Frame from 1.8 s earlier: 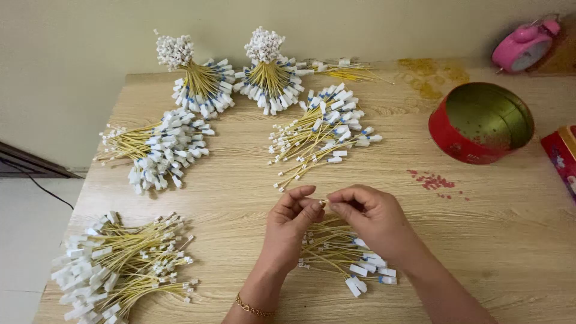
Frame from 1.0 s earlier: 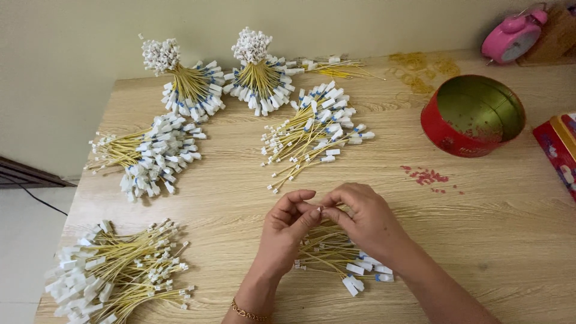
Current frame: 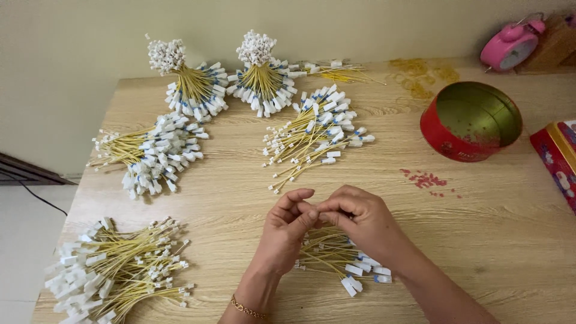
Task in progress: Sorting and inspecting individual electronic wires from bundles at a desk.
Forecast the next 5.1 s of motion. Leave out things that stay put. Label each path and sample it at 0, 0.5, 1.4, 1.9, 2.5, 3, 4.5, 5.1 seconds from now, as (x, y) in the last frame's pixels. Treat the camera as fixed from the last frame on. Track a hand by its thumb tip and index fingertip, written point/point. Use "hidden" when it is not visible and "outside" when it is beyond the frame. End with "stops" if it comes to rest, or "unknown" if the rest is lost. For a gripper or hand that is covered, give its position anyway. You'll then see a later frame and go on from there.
yellow wire with white connectors: (301, 171) (301, 171) (301, 169) (295, 170) (312, 189) (345, 212) hidden hidden
yellow wire with white connectors: hidden hidden hidden hidden hidden (300, 165) (300, 165) (312, 162)
left hand: (312, 211)/(310, 193) (310, 222)/(311, 204) (293, 180)/(283, 173) (267, 187)/(265, 183) (293, 195)/(294, 194) (314, 206)/(312, 195) (271, 191)/(268, 187) (299, 164)/(297, 163)
right hand: (324, 217)/(318, 210) (322, 225)/(318, 217) (405, 158)/(407, 158) (362, 198)/(353, 191) (327, 210)/(321, 202) (328, 213)/(325, 206) (423, 159)/(423, 157) (400, 173)/(404, 171)

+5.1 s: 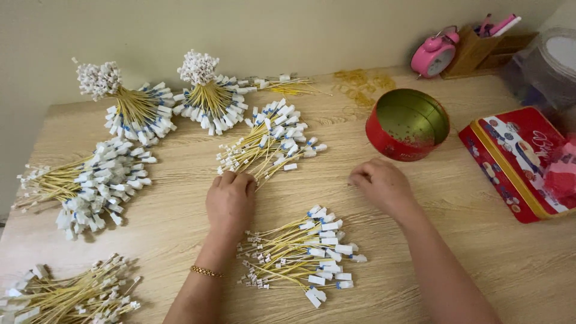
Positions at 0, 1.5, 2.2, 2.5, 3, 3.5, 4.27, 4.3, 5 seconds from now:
yellow wire with white connectors: (263, 179) (251, 205) (286, 223) (292, 231) (298, 229) (292, 241) hidden hidden hidden
yellow wire with white connectors: hidden (311, 179) (311, 179) (311, 179) (311, 179) (311, 179) (311, 179) (311, 179) (300, 188)
left hand: (252, 181)/(249, 180) (232, 198)/(232, 190) (265, 228)/(257, 204) (268, 230)/(260, 205) (270, 228)/(263, 203) (271, 237)/(265, 208) (255, 235)/(252, 230) (257, 230)/(253, 225) (277, 196)/(274, 190)
right hand: (352, 179)/(355, 178) (277, 215)/(269, 207) (276, 231)/(279, 219) (276, 235)/(275, 227) (284, 232)/(283, 224) (284, 243)/(278, 234) (346, 195)/(345, 188) (358, 186)/(357, 178) (355, 179)/(360, 179)

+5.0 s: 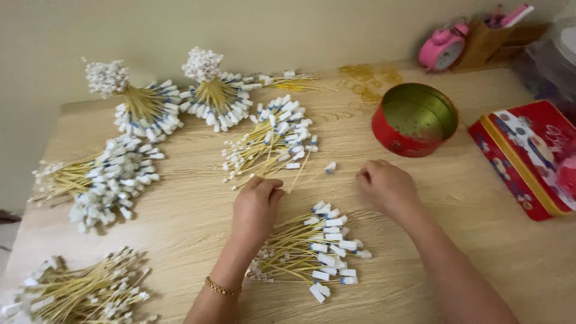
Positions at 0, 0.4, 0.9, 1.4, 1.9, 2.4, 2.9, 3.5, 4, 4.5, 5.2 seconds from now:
yellow wire with white connectors: (306, 184) (288, 207) (308, 200) (296, 222) (297, 229) (289, 235) hidden hidden hidden hidden hidden
yellow wire with white connectors: (303, 165) (303, 165) (303, 165) (303, 165) (303, 165) (303, 165) (303, 165) (298, 191) (291, 215) (300, 211) (299, 215)
left hand: (284, 192)/(280, 186) (263, 210)/(267, 201) (267, 220)/(270, 213) (277, 227)/(271, 214) (273, 230)/(268, 215) (264, 239)/(264, 224) (279, 204)/(271, 195) (271, 182)/(268, 178) (261, 200)/(264, 193) (262, 205)/(262, 196) (274, 215)/(272, 201)
right hand: (361, 176)/(366, 175) (313, 209)/(306, 204) (281, 225)/(280, 217) (288, 232)/(283, 221) (285, 234)/(280, 227) (274, 238)/(271, 231) (354, 175)/(358, 174) (335, 184)/(330, 180) (304, 210)/(293, 208) (288, 220)/(284, 212) (285, 221)/(288, 212)

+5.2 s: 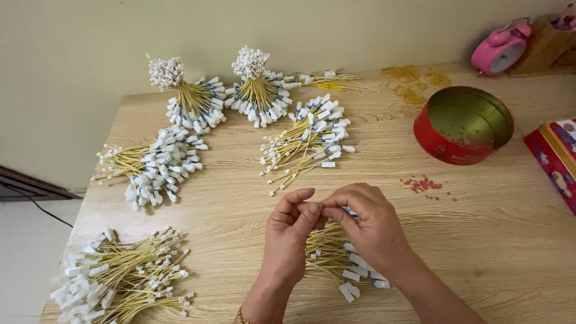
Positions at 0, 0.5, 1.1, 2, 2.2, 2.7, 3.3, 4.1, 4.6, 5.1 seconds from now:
yellow wire with white connectors: (338, 210) (338, 218) (340, 220) (332, 225) (312, 219) hidden hidden hidden hidden hidden
yellow wire with white connectors: hidden hidden hidden hidden hidden (304, 170) (310, 182) (342, 194) (340, 216) (342, 220)
left hand: (314, 207)/(313, 194) (309, 211)/(308, 198) (312, 216)/(312, 201) (308, 224)/(306, 207) (274, 206)/(274, 201) (284, 183)/(280, 182) (287, 202)/(290, 195) (304, 206)/(301, 195) (315, 217)/(310, 201) (314, 218)/(311, 199)
right hand: (326, 213)/(330, 204) (325, 221)/(318, 214) (324, 223)/(322, 216) (319, 227)/(312, 221) (329, 218)/(322, 212) (411, 179)/(413, 176) (405, 174)/(411, 175) (325, 212)/(319, 203) (325, 219)/(319, 209) (325, 222)/(321, 213)

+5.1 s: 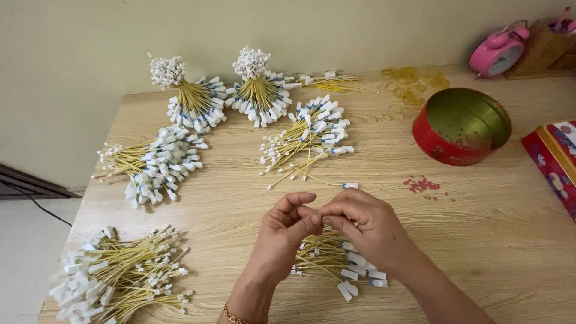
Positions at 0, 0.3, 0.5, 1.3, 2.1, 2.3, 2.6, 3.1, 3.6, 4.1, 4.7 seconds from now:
yellow wire with white connectors: (344, 220) (334, 234) (326, 235) hidden hidden hidden hidden hidden hidden hidden hidden
yellow wire with white connectors: hidden hidden hidden (322, 161) (314, 175) (321, 178) (341, 184) (338, 209) (339, 219) (339, 225) (319, 215)
left hand: (316, 217)/(313, 198) (310, 236)/(308, 213) (305, 235)/(305, 217) (302, 178)/(295, 179) (293, 187)/(294, 179) (300, 193)/(302, 188) (302, 201)/(302, 192) (316, 216)/(312, 197) (318, 219)/(315, 199) (314, 220)/(311, 200) (288, 226)/(292, 219)
right hand: (328, 221)/(324, 213) (323, 239)/(319, 236) (313, 238)/(312, 233) (407, 187)/(411, 186) (380, 179)/(374, 175) (351, 200)/(344, 195) (332, 208)/(325, 203) (329, 218)/(326, 209) (328, 219)/(325, 211) (325, 225)/(321, 218) (336, 209)/(334, 204)

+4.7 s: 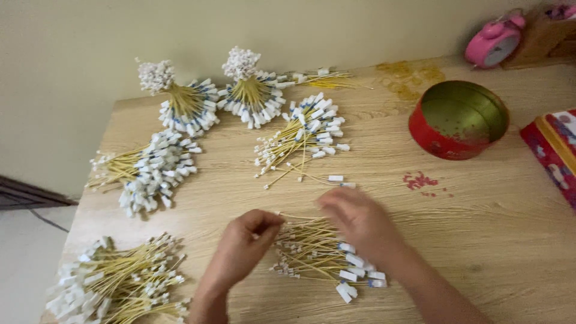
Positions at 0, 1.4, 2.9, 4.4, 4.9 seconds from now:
yellow wire with white connectors: (304, 175) (302, 181) (318, 215) (319, 227) (320, 234)
left hand: (277, 230)/(281, 223) (278, 197)/(278, 190) (298, 217)/(295, 201) (291, 220)/(288, 202) (295, 227)/(292, 209)
right hand: (323, 210)/(321, 206) (384, 180)/(388, 180) (306, 217)/(312, 210) (309, 227)/(306, 221) (308, 232)/(305, 225)

